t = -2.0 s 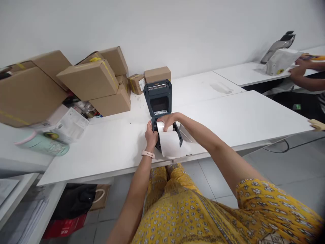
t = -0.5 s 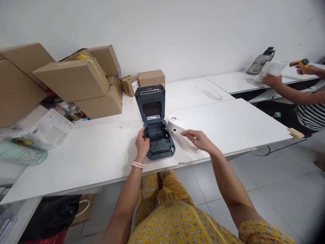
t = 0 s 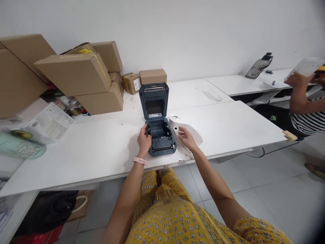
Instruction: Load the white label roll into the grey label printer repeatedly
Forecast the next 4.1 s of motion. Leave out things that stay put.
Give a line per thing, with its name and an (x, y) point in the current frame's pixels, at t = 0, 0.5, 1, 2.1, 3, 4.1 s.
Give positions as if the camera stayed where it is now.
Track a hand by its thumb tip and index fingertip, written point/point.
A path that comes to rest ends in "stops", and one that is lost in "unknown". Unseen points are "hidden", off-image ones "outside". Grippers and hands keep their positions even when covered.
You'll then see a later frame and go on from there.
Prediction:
small white label roll: (176, 130) (179, 126) (159, 136) stops
right hand: (177, 135)/(177, 128) (180, 126)/(175, 120) (161, 135)/(154, 133) (159, 142)/(156, 138) (156, 155)/(155, 144) (152, 158)/(152, 145)

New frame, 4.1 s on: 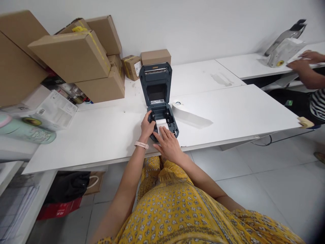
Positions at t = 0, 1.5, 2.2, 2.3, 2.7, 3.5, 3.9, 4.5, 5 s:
grey label printer: (159, 106) (159, 108) (161, 121) (162, 121) (162, 120) (162, 120) (161, 120) (162, 117) (159, 109)
left hand: (154, 123)/(152, 110) (166, 137)/(146, 127) (168, 141)/(146, 131) (168, 141)/(146, 131) (162, 145)/(148, 136) (169, 144)/(171, 150) (147, 136)/(146, 130) (142, 113)/(138, 105) (156, 122)/(149, 110)
right hand: (153, 144)/(154, 132) (166, 47)/(162, 49) (172, 136)/(165, 127) (173, 135)/(165, 127) (176, 134)/(166, 129) (170, 129)/(163, 125) (166, 129)/(163, 125) (178, 106)/(176, 88) (164, 81)/(163, 67)

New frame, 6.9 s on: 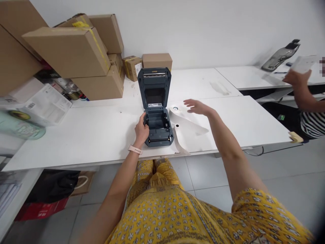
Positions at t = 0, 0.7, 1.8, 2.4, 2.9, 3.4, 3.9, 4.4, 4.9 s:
grey label printer: (156, 110) (157, 110) (156, 109) (157, 108) (157, 109) (156, 109) (155, 110) (157, 123) (158, 124)
large white label roll: (175, 112) (183, 102) (155, 122) stops
left hand: (147, 126)/(146, 112) (146, 126)/(146, 113) (146, 126)/(145, 112) (146, 126)/(145, 113) (147, 125)/(145, 114) (156, 137)/(146, 127) (157, 143)/(146, 128) (157, 143)/(146, 128) (146, 133)/(139, 118)
right hand: (187, 111)/(184, 104) (179, 101)/(180, 101) (153, 134)/(149, 128) (152, 144)/(151, 134) (153, 146)/(150, 136) (157, 157)/(151, 147) (159, 49)/(152, 64) (165, 140)/(158, 129) (168, 140)/(159, 132)

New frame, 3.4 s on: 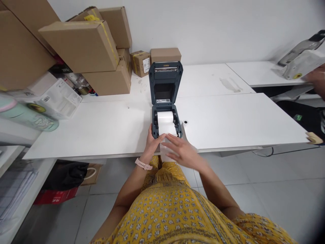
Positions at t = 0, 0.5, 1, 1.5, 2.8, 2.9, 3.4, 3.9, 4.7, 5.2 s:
grey label printer: (166, 104) (165, 104) (166, 119) (166, 119) (168, 119) (167, 120) (166, 120) (166, 120) (166, 120) (165, 111)
left hand: (165, 132)/(155, 122) (166, 138)/(154, 123) (165, 138)/(155, 123) (156, 127)/(149, 112) (168, 150)/(167, 150) (170, 149)/(168, 147) (156, 146)/(155, 142) (157, 132)/(150, 124) (152, 133)/(151, 124) (153, 109)/(145, 103)
right hand: (166, 152)/(160, 142) (175, 39)/(164, 57) (175, 135)/(167, 125) (176, 136)/(168, 127) (184, 134)/(171, 128) (184, 133)/(171, 128) (171, 129)/(167, 126) (169, 129)/(167, 127) (180, 134)/(180, 123) (181, 78)/(179, 65)

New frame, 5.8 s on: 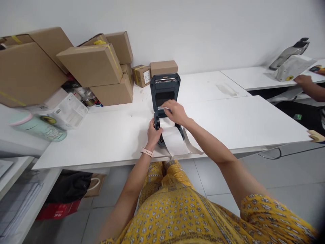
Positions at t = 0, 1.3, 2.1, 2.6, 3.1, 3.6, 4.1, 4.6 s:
large white label roll: (167, 123) (194, 104) (185, 112) stops
small white label roll: (187, 128) (187, 128) (187, 128) (187, 128) (190, 124) (166, 127) stops
left hand: (162, 129)/(154, 118) (160, 129)/(153, 116) (160, 129)/(153, 116) (158, 130)/(156, 120) (158, 129)/(161, 125) stops
right hand: (164, 109)/(160, 107) (193, 109)/(193, 92) (187, 117)/(184, 104) (192, 128)/(189, 123) (185, 125)/(180, 121) (168, 128)/(165, 127) (167, 131)/(161, 127) (165, 133)/(162, 130)

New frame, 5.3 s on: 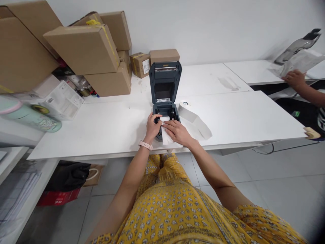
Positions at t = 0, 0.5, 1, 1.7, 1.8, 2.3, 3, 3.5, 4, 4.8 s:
grey label printer: (166, 104) (166, 104) (166, 105) (166, 103) (166, 103) (167, 115) stops
left hand: (159, 122)/(162, 117) (160, 121)/(162, 117) (161, 121)/(162, 118) (167, 132)/(153, 122) (167, 133)/(153, 124) (169, 136)/(154, 125) (163, 125)/(153, 118) (157, 136)/(155, 135) (175, 137)/(176, 146) (155, 127)/(153, 119)
right hand: (165, 129)/(161, 126) (167, 135)/(162, 130) (169, 136)/(162, 133) (186, 83)/(184, 74) (185, 58)/(180, 54) (183, 110)/(175, 101) (180, 131)/(171, 124) (181, 129)/(172, 125) (178, 127)/(170, 124) (183, 130)/(184, 118)

